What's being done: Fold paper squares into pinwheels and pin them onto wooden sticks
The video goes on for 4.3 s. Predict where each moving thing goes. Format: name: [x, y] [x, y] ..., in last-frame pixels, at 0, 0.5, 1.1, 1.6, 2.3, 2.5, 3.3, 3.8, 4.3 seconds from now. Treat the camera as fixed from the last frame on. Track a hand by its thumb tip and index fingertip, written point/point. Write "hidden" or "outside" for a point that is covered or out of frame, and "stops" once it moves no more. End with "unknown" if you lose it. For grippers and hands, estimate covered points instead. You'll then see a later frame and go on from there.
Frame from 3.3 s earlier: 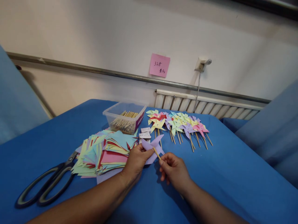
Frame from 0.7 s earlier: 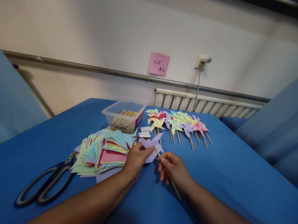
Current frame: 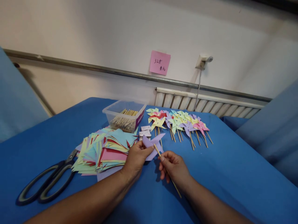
left hand: [156, 146]/[153, 145] [155, 146]/[154, 146] [156, 147]/[152, 146] [157, 147]/[153, 145] [156, 144]/[154, 146] [156, 144]/[154, 145] [154, 144]/[154, 147] [153, 142]/[152, 146] [152, 141]/[152, 147]

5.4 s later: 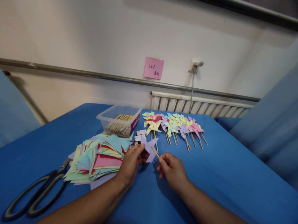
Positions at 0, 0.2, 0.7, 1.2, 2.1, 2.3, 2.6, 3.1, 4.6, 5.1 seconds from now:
thin wooden stick: [166, 170] [167, 167] [168, 165] [161, 165] [163, 175] stops
left hand: [146, 145]/[147, 150] [143, 145]/[147, 145] [147, 147]/[146, 152] [151, 150]/[147, 154] stops
right hand: [159, 158]/[158, 164] [160, 153]/[159, 160] [159, 152]/[158, 155] [152, 158]/[149, 156] [154, 159]/[155, 166] [152, 161]/[151, 168] [154, 160]/[154, 166] [153, 160]/[154, 167] [152, 163]/[156, 168] [152, 162]/[156, 167]

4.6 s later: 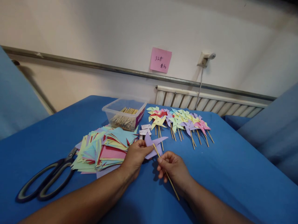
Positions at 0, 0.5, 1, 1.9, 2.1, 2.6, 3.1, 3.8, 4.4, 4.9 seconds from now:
thin wooden stick: [166, 172] [166, 171] [166, 171] [167, 172] [167, 171] [167, 171] [168, 171] [167, 171] [169, 151] [164, 187]
right hand: [157, 157]/[160, 162] [157, 156]/[161, 161] [156, 157]/[160, 162] [160, 154]/[159, 160] [159, 154]/[159, 160] [159, 155]/[160, 160] [159, 156]/[161, 160] [158, 156]/[161, 160] [171, 149]/[172, 149] [150, 168]/[152, 169]

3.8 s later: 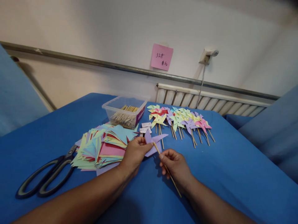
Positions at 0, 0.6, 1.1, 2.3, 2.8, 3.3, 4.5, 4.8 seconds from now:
thin wooden stick: [167, 169] [169, 150] [164, 185] [170, 174] stops
right hand: [158, 154]/[161, 159] [171, 147]/[172, 148] [150, 167]/[152, 168] [160, 153]/[158, 151] [162, 152]/[158, 151] [161, 154]/[158, 151] [160, 156]/[157, 150] [160, 157]/[157, 150]

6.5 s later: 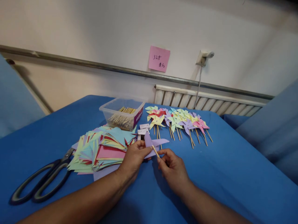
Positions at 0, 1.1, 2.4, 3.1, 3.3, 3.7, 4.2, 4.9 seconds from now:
right hand: [157, 159]/[156, 156] [160, 156]/[160, 156] [157, 154]/[159, 159] [159, 153]/[159, 159] [159, 153]/[159, 159] [158, 155]/[159, 159] stops

